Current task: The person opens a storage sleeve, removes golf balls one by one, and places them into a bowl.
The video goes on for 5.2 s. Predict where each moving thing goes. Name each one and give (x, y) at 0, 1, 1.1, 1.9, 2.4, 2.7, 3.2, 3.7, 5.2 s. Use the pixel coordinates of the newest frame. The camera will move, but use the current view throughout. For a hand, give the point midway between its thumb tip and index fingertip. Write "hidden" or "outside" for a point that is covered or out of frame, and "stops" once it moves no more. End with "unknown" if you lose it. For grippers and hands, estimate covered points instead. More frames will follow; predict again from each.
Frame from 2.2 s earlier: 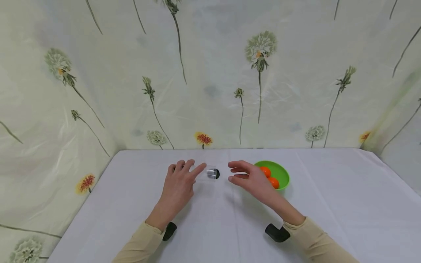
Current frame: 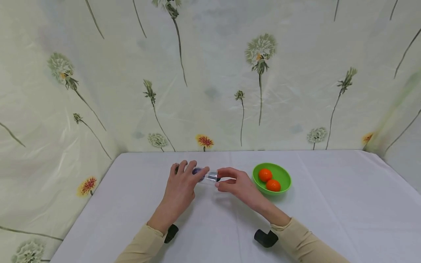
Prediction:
blue golf ball: (197, 172) (219, 179) (220, 179) (224, 175) (232, 173) (235, 174) (247, 169) (262, 163) (280, 174)
right hand: (224, 176) (226, 178) (226, 178) (231, 174) (238, 171) (241, 173) (253, 167) (267, 162) (283, 171)

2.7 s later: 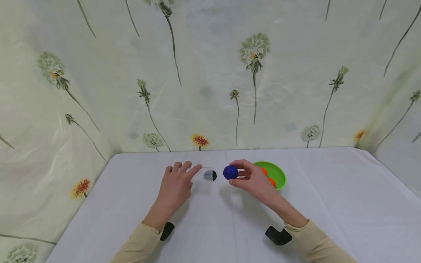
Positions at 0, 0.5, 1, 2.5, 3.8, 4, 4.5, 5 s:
clear plastic storage sleeve: (195, 175) (193, 175) (191, 174) (190, 175) (187, 174) (186, 171) (182, 166) (183, 165)
blue golf ball: (230, 172) (242, 168) (257, 162) (274, 172) (271, 176) stops
left hand: (204, 173) (202, 173) (201, 173) (199, 175) (196, 172) (196, 171) (193, 165) (193, 161)
right hand: (237, 171) (248, 166) (261, 160) (278, 169) (271, 167) (268, 169) (264, 172) (263, 173)

